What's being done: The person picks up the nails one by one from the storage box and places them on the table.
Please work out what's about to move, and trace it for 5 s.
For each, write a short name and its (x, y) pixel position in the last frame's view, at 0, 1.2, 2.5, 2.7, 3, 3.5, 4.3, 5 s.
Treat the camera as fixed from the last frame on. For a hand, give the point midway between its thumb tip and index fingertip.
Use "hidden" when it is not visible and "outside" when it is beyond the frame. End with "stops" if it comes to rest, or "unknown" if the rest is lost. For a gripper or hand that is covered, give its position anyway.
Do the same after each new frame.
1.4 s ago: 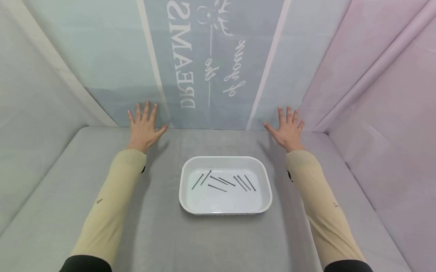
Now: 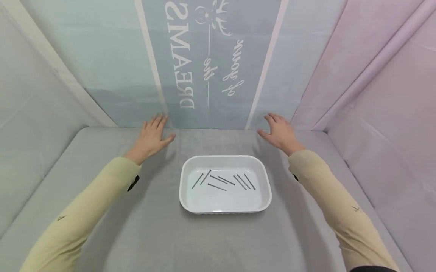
left hand: (172, 126) (186, 142) (194, 158) (193, 159) (192, 159) (193, 160) (187, 164) (186, 165)
right hand: (267, 123) (263, 132) (256, 152) (254, 153) (251, 153) (246, 152) (232, 156) (219, 164)

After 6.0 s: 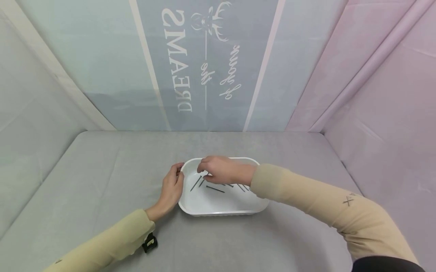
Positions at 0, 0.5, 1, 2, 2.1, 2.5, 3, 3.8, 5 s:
dark metal nail: (196, 184) (196, 184) (196, 184) (195, 184) (195, 184) (193, 183) (194, 180) (201, 178) (218, 169)
right hand: (204, 177) (202, 181) (200, 183) (197, 186) (197, 186) (194, 184) (199, 184) (205, 178) (224, 170)

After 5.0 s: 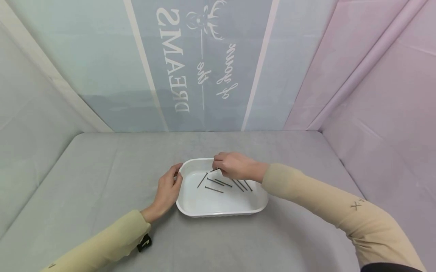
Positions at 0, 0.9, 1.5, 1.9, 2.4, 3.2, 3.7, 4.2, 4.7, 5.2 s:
dark metal nail: (217, 169) (229, 160) (238, 156) (244, 155) (252, 154) (266, 152) (270, 156) (271, 163) (270, 171) (271, 172)
right hand: (222, 170) (233, 161) (241, 157) (247, 155) (255, 154) (271, 151) (275, 156) (275, 163) (276, 171) (277, 173)

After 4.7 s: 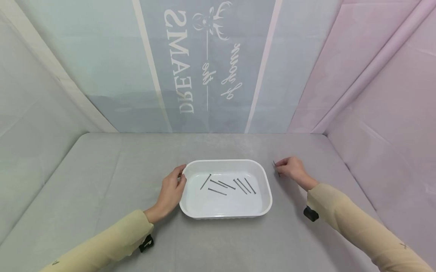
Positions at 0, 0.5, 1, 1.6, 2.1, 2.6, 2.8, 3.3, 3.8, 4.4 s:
right hand: (282, 169) (283, 171) (283, 165) (280, 157) (275, 155) (269, 154) (266, 154) (259, 158) (251, 161) (241, 164)

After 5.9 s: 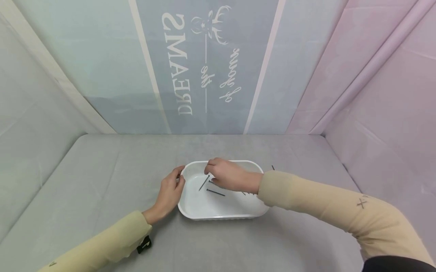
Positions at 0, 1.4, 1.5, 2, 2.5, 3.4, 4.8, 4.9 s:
dark metal nail: (204, 183) (204, 183) (204, 183) (203, 184) (203, 184) (202, 184) (214, 178) (215, 178)
right hand: (212, 179) (206, 186) (206, 187) (207, 188) (205, 187) (203, 186) (217, 179) (219, 179)

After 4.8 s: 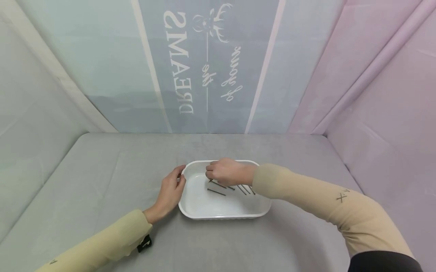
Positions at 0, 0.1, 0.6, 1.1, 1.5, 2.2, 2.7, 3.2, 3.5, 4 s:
dark metal nail: (215, 178) (216, 177) (221, 175) (224, 172) (228, 170) (237, 161) (244, 158) (251, 156) (255, 156) (263, 156)
right hand: (218, 179) (220, 178) (224, 176) (228, 173) (231, 171) (241, 162) (246, 160) (253, 159) (258, 157) (265, 157)

